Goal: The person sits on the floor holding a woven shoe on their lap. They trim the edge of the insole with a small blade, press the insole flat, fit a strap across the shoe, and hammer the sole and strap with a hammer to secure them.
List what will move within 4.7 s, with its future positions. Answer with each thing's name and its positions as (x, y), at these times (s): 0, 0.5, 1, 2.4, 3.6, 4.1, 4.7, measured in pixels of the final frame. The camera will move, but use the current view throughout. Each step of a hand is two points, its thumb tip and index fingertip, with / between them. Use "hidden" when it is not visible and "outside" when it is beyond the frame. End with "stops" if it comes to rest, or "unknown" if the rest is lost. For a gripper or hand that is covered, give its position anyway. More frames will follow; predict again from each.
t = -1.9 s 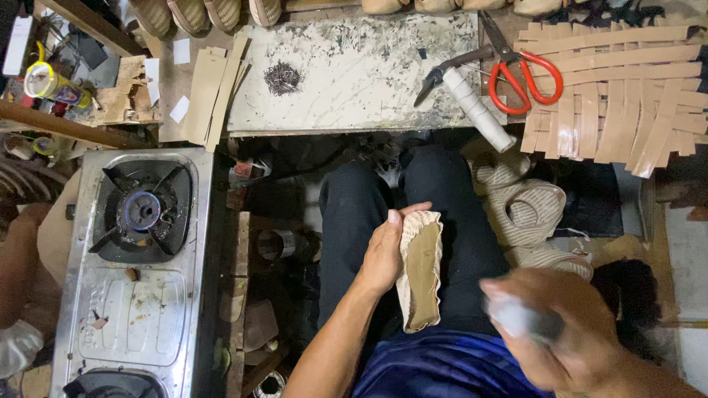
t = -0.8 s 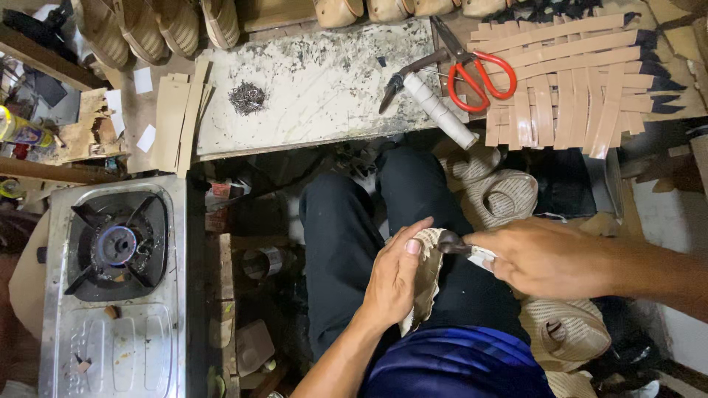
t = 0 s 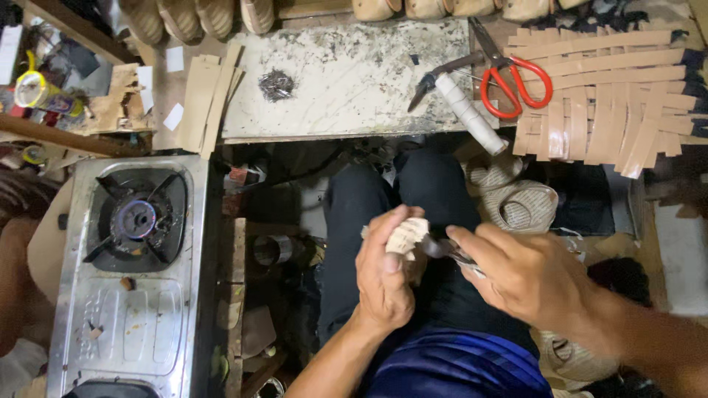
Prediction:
beige woven shoe on a last: (407, 243) (379, 237) (391, 243) (402, 248) (398, 244) stops
pincers with white-wrapped handles: (456, 255) (404, 235) (415, 276) (450, 282) (441, 277) (428, 263) (431, 272)
left hand: (390, 254)/(401, 210) (353, 234)/(366, 211) (355, 247)/(367, 219) (407, 284)/(393, 235) (400, 273)/(390, 223) (404, 273)/(392, 215) (389, 261)/(383, 219)
right hand: (467, 271)/(456, 233) (424, 248)/(406, 220) (415, 291)/(402, 278) (468, 299)/(448, 297) (452, 297)/(435, 287) (455, 286)/(425, 242) (432, 288)/(422, 282)

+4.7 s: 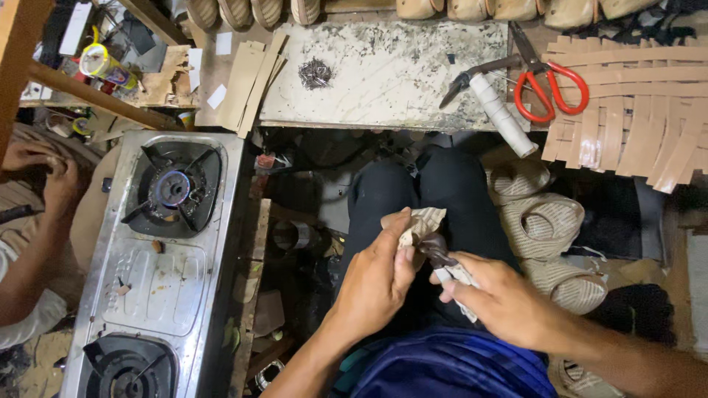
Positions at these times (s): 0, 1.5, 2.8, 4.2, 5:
pincers with white-wrapped handles: (447, 268) (441, 273) (428, 315) (434, 296) (425, 311)
left hand: (407, 249)/(406, 209) (408, 264)/(413, 218) (387, 266)/(390, 233) (395, 283)/(399, 237) (390, 282)/(393, 242)
right hand: (446, 283)/(436, 277) (447, 284)/(435, 241) (427, 324)/(411, 321) (429, 309)/(426, 293) (429, 319)/(409, 311)

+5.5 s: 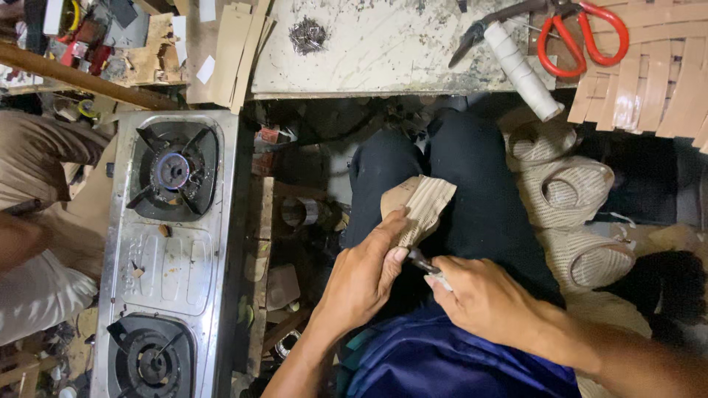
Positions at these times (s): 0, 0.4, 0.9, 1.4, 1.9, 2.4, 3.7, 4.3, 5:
beige woven shoe on a last: (415, 213) (412, 214) (411, 212) (411, 213) (414, 211) (402, 270) (443, 225) (431, 234) (435, 231)
pincers with white-wrapped handles: (431, 272) (463, 260) (416, 256) (434, 272) (425, 265) (464, 137) (380, 53) stops
hammer with white-wrapped handle: (514, 63) (514, 63) (514, 63) (514, 63) (514, 63) (514, 63) (508, 47) (537, 206) (489, 185)
left hand: (399, 250)/(401, 220) (384, 237)/(385, 212) (372, 235)/(379, 211) (380, 241)/(381, 212) (381, 235)/(385, 209) (367, 236)/(385, 231) (456, 150)/(460, 147) (433, 164)/(438, 147) (407, 137)/(448, 144)
right hand: (434, 281)/(444, 282) (446, 275)/(440, 263) (417, 271)/(418, 266) (433, 285)/(432, 278) (430, 276)/(435, 272) (471, 153)/(487, 151) (503, 57)/(510, 15) (507, 234)/(515, 212) (487, 208)/(495, 179)

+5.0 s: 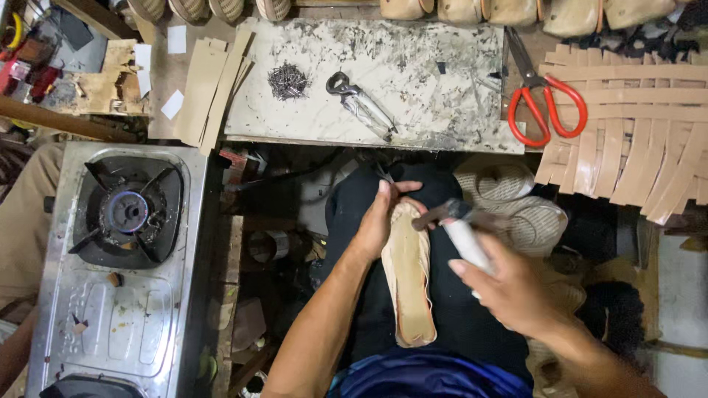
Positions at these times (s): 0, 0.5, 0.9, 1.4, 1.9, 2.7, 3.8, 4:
beige woven shoe on a last: (409, 273) (412, 276) (410, 272) (413, 272) (413, 269) (427, 307) (388, 280) (380, 274)
hammer with white-wrapped handle: (465, 241) (535, 238) (495, 244) (546, 315) (462, 238) (604, 286) (496, 124) (496, 124)
left hand: (383, 180)/(422, 185) (379, 182)/(420, 180) (371, 180)/(413, 172) (365, 179)/(410, 168) (366, 170)/(408, 158) (439, 285)/(441, 260) (354, 218)/(367, 198) (330, 214)/(350, 192)
right hand: (461, 259)/(468, 230) (502, 271)/(508, 233) (478, 278)/(475, 252) (479, 289)/(476, 279) (457, 252)/(463, 246) (556, 319)/(570, 267) (451, 231)/(449, 212) (433, 283)/(430, 258)

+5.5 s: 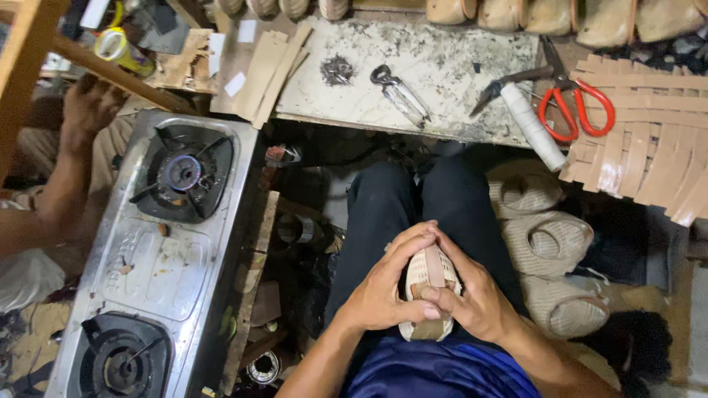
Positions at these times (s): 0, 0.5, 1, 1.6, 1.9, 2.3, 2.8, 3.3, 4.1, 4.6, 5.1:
beige woven shoe on a last: (429, 290) (426, 284) (418, 280) (426, 279) (431, 278) (442, 280) (424, 272) (430, 270) (430, 266) (445, 271) (458, 280)
pincers with white-wrapped handles: (399, 94) (399, 94) (399, 94) (399, 94) (399, 94) (399, 94) (399, 94) (399, 94) (426, 88) (496, 290) (516, 293)
left hand: (439, 313)/(435, 236) (428, 287)/(418, 217) (399, 295)/(404, 213) (434, 278)/(421, 213) (441, 278)/(430, 212) (453, 283)/(449, 215) (427, 251)/(421, 202) (434, 251)/(428, 200) (435, 248)/(427, 196) (457, 270)/(446, 206) (466, 288)/(458, 225)
right hand: (430, 291)/(437, 228) (442, 283)/(426, 257) (439, 287)/(425, 265) (447, 271)/(452, 237) (456, 258)/(456, 234) (465, 239)/(470, 231) (502, 204)/(502, 198) (472, 124)/(477, 115) (464, 91)/(455, 70) (515, 311)/(508, 309) (507, 307)/(489, 277)

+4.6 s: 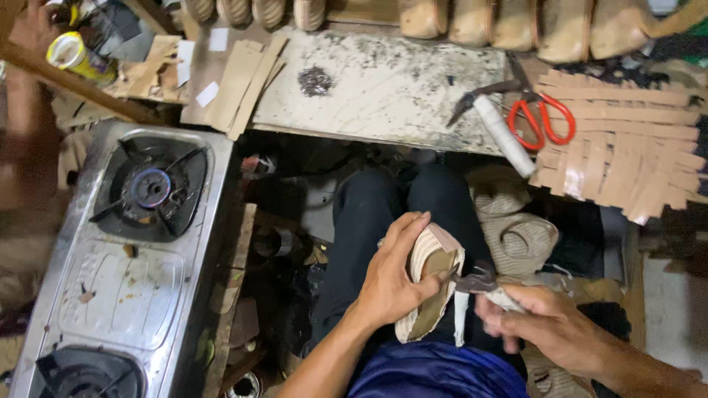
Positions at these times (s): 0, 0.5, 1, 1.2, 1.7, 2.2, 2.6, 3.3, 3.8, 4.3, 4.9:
beige woven shoe on a last: (429, 279) (442, 287) (433, 283) (440, 272) (417, 219) (410, 221) (413, 221) stops
pincers with white-wrapped handles: (478, 294) (497, 296) (467, 292) (483, 293) (463, 263) (410, 267) (409, 268) (420, 269) (417, 264) (430, 247) (446, 236)
left hand: (441, 277)/(427, 214) (449, 294)/(440, 233) (439, 287)/(424, 225) (442, 305)/(419, 237) (388, 262)/(396, 208) (377, 252)/(379, 218) (380, 263)/(388, 228) (387, 266)/(395, 234) (379, 251)/(391, 226) (402, 244)/(414, 213) (412, 234)/(420, 201)
right hand: (496, 313)/(488, 311) (489, 310)/(469, 281) (460, 295)/(451, 288) (475, 293)/(467, 302) (462, 268)/(451, 267) (414, 279)/(403, 268) (420, 294)/(406, 251) (431, 292)/(418, 253) (426, 285)/(418, 255) (443, 270)/(437, 238) (455, 261)/(452, 229)

